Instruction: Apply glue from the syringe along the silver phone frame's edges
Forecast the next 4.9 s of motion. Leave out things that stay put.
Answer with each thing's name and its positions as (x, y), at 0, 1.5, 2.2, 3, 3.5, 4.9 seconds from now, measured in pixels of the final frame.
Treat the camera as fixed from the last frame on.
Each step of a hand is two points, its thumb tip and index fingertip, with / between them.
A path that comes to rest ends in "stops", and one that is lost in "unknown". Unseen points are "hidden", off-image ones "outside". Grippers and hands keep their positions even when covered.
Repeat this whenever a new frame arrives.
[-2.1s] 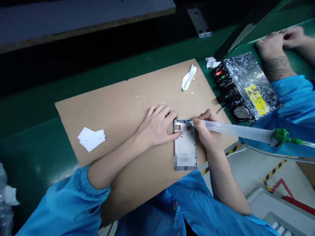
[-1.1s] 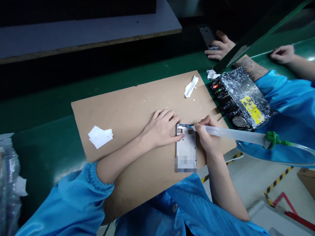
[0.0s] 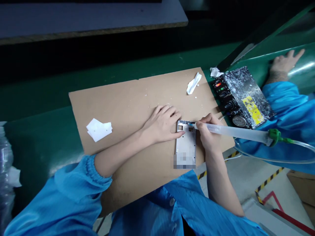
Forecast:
silver phone frame: (186, 144) (186, 144) (186, 144) (186, 144) (186, 144) (184, 135)
left hand: (183, 132)/(178, 121) (183, 132)/(178, 121) (183, 132)/(179, 121) (183, 131)/(179, 121) (183, 131)/(178, 121) (179, 122)/(175, 112)
right hand: (197, 123)/(202, 128) (195, 122)/(201, 128) (194, 121)/(199, 128) (194, 120)/(199, 127) (194, 121)/(199, 127) (205, 121)/(208, 127)

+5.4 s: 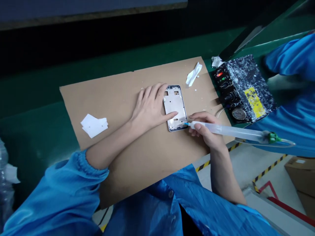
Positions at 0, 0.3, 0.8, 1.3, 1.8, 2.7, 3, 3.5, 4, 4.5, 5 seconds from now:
glue syringe with green cap: (232, 132) (232, 123) (226, 125) (226, 126) (226, 127) (229, 126) (228, 125) stops
right hand: (193, 124)/(192, 123) (185, 125)/(188, 127) (181, 125)/(191, 126) (179, 127)/(189, 131) stops

